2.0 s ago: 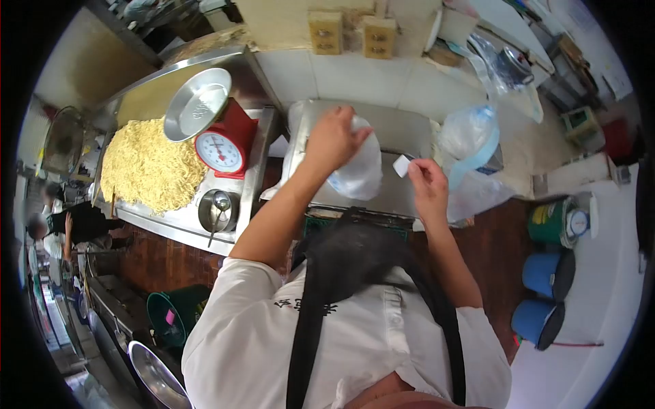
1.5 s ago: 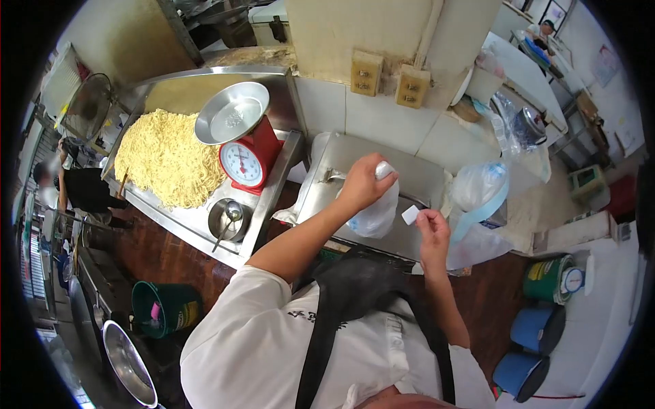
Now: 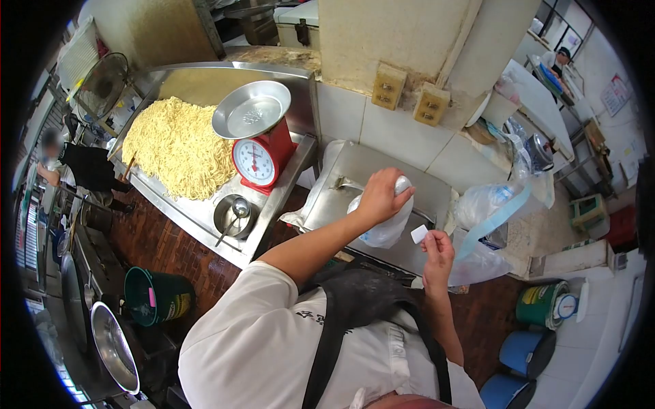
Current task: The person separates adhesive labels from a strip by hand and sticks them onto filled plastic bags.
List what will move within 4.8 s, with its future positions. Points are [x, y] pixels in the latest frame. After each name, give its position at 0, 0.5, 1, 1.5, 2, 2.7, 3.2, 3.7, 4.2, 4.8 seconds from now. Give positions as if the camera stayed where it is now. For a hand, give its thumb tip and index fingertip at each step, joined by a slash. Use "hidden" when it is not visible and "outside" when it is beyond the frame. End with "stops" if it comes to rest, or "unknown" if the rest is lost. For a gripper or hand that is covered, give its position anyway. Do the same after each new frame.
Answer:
translucent plastic bag: [387, 218] [386, 219] [387, 219] [387, 218] [387, 206] [392, 218] [388, 215] [386, 213] [387, 204] [389, 202]
small white adhesive label: [419, 234] [418, 234] [422, 234] [423, 232] [421, 208] [434, 215] [428, 218] [424, 216] [417, 198] [399, 198]
left hand: [412, 190]/[402, 177] [412, 191]/[402, 178] [411, 191]/[401, 177] [410, 191]/[401, 174] [389, 159]/[378, 164] [419, 191]/[407, 188] [406, 193]/[398, 187] [402, 184]/[396, 178] [394, 168]/[394, 169] [394, 167]/[393, 168]
right hand: [429, 234]/[426, 235] [429, 236]/[426, 236] [431, 234]/[427, 235] [433, 234]/[430, 233] [426, 211]/[428, 212] [440, 220]/[440, 221] [435, 222]/[435, 223] [430, 221]/[431, 220] [419, 203]/[424, 202] [387, 220]/[400, 203]

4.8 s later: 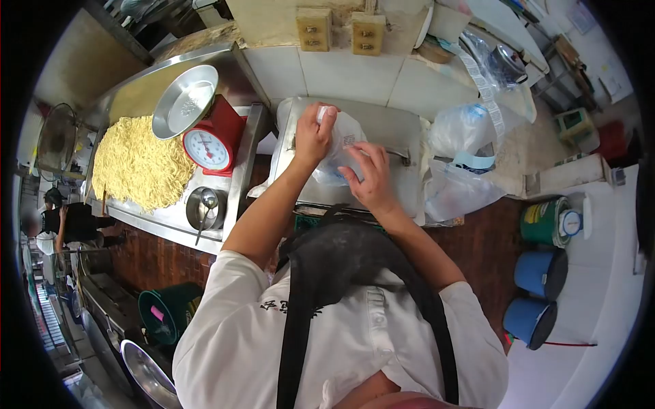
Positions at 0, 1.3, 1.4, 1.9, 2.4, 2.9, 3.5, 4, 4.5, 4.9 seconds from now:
translucent plastic bag: [340, 148] [348, 142] [350, 142] [354, 111] [454, 201] [470, 193] [434, 204] [449, 205] [472, 186] [448, 191]
small white adhesive label: [349, 141] hidden hidden [351, 102] hidden hidden hidden hidden hidden hidden
left hand: [333, 109]/[335, 111] [351, 114]/[347, 103] [342, 107]/[340, 100] [292, 64]/[295, 65] [413, 173]/[420, 168] [451, 157]/[453, 162] [428, 178]/[422, 182] [426, 196]/[426, 193] [464, 204]/[465, 169] [442, 207]/[443, 188]
right hand: [343, 168]/[351, 146] [345, 168]/[363, 133] [354, 175]/[372, 145] [385, 145]/[389, 135] [465, 191]/[446, 178] [492, 195]/[490, 193] [441, 198]/[440, 196] [453, 211]/[460, 193] [464, 202]/[484, 177] [440, 208]/[448, 192]

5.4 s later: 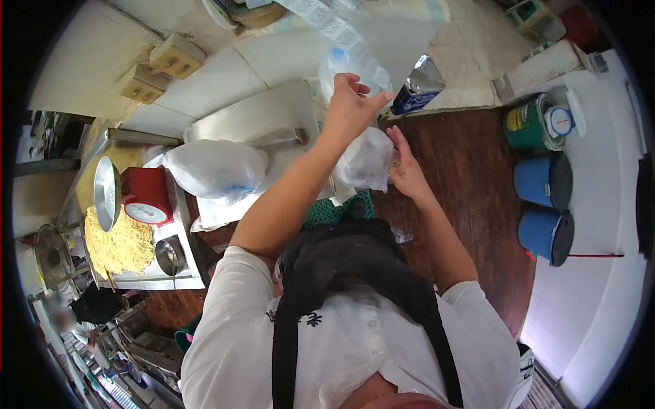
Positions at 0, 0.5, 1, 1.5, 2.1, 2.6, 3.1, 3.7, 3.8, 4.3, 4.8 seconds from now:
strip of labels on blue backing: [348, 43] [351, 33] [263, 73] [236, 101] [265, 96] [272, 101] [276, 93] [280, 93] [284, 91] [290, 104] [333, 95]
small white adhesive label: hidden hidden hidden hidden hidden hidden hidden hidden hidden [261, 165] [235, 163]
left hand: [387, 94]/[356, 77] [362, 56]/[356, 67] [246, 95]/[258, 91] [217, 152]/[218, 139] [235, 152]/[238, 141] [234, 155]/[239, 145] [223, 167]/[227, 156] [229, 171]/[236, 162] [229, 171]/[237, 162] [237, 169]/[242, 151] [177, 173]/[172, 154]
right hand: [392, 168]/[396, 127] [380, 92]/[387, 62] [277, 118]/[279, 111] [207, 161]/[205, 145] [225, 151]/[236, 139] [227, 150]/[236, 138] [236, 157]/[244, 151] [230, 163]/[242, 156] [234, 164]/[247, 159] [263, 158]/[271, 155] [242, 172]/[247, 165]

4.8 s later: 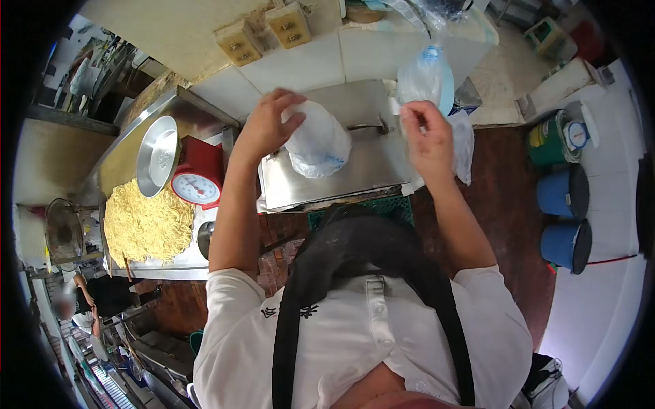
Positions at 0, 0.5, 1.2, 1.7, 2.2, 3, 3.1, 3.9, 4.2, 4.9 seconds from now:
translucent plastic bag: [316, 140] [316, 155] [307, 142] [304, 138] [306, 133] [306, 121] [327, 128] [449, 147] [433, 147] [442, 144]
strip of labels on blue backing: [444, 77] [444, 77] [444, 77] [444, 77] [444, 77] [444, 77] [444, 77] [444, 77] [444, 77] [425, 64]
small white adhesive label: [395, 105] [354, 127] [317, 133] [310, 131] [308, 131] [302, 131] hidden hidden hidden hidden
left hand: [307, 113]/[305, 94] [309, 140]/[294, 120] [289, 103]/[274, 119] [282, 100]/[270, 113] [287, 98]/[273, 108] [259, 117]/[250, 111] [270, 186]/[277, 159] [430, 125]/[432, 125] [416, 137]/[414, 137] [397, 91]/[395, 93]
right hand: [403, 113]/[405, 109] [364, 128]/[368, 124] [317, 148]/[320, 142] [314, 162]/[329, 119] [309, 172]/[320, 135] [354, 121]/[341, 116] [368, 117]/[351, 111] [469, 137]/[462, 131] [443, 140]/[439, 136] [458, 139]/[450, 138]

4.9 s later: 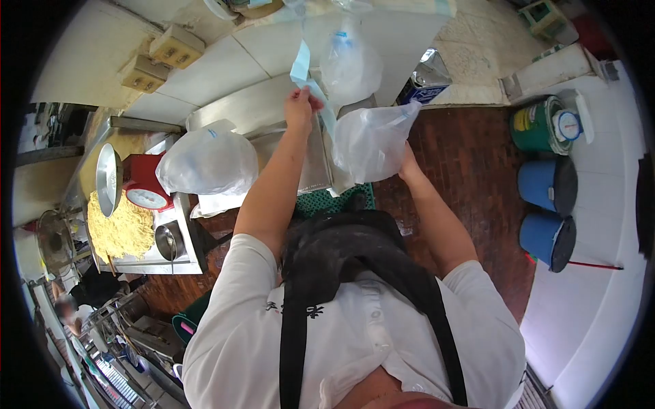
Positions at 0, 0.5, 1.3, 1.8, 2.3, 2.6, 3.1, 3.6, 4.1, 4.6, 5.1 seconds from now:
translucent plastic bag: [370, 143] [372, 155] [360, 156] [361, 151] [359, 154] [352, 156] [280, 192] stops
strip of labels on blue backing: [302, 66] [328, 36] [328, 36] [328, 36] [327, 48] [322, 38] [268, 71] [244, 130] [241, 131] [262, 129] [290, 116]
left hand: [310, 87]/[310, 89] [343, 137]/[340, 139] [337, 150]/[328, 130] [367, 162]/[367, 145] [341, 108]/[335, 108] [295, 123]/[292, 122] [278, 109]/[279, 105] [256, 170]/[259, 158] [252, 171]/[253, 154] [256, 172]/[259, 158] [265, 159]/[266, 142]
right hand: [391, 137]/[383, 135] [386, 142]/[382, 134] [392, 147]/[391, 121] [360, 165]/[360, 144] [405, 142]/[396, 122] [384, 145]/[374, 129] [328, 148]/[323, 131] [261, 160]/[270, 141] [244, 167]/[245, 159] [257, 165]/[260, 158] [299, 142]/[302, 138]

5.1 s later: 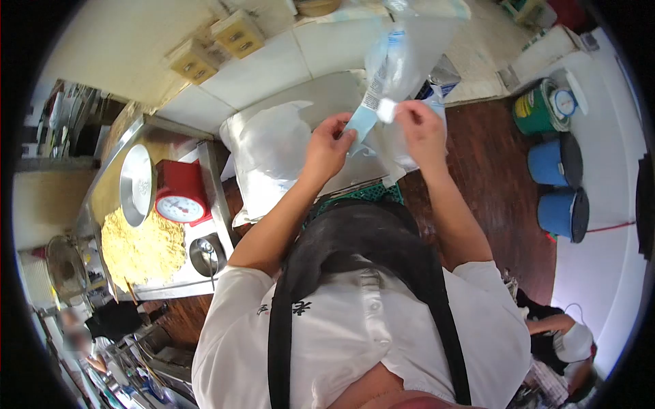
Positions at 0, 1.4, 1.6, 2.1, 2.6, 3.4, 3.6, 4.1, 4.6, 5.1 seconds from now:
translucent plastic bag: [274, 141] [275, 147] [281, 145] [242, 126] [383, 156] [389, 138] [407, 129] [404, 133] [400, 129] [396, 127]
strip of labels on blue backing: [370, 97] [379, 29] stops
small white adhesive label: [386, 109] hidden hidden [245, 138] hidden hidden hidden hidden hidden hidden
left hand: [355, 134]/[351, 120] [255, 115]/[258, 120] [253, 116]/[256, 118] [175, 170]/[175, 170] [320, 121]/[338, 120] [386, 124]/[378, 122] [409, 142]/[400, 119] [420, 148]/[416, 115] [417, 148]/[406, 117] [413, 147]/[395, 130]
right hand: [400, 111]/[399, 109] [287, 154]/[271, 122] [314, 172]/[303, 146] [310, 141]/[317, 120] [392, 142]/[379, 127] [428, 136]/[429, 130] [458, 134]/[458, 114] [436, 135]/[437, 115] [425, 146]/[442, 112] [415, 150]/[419, 122]

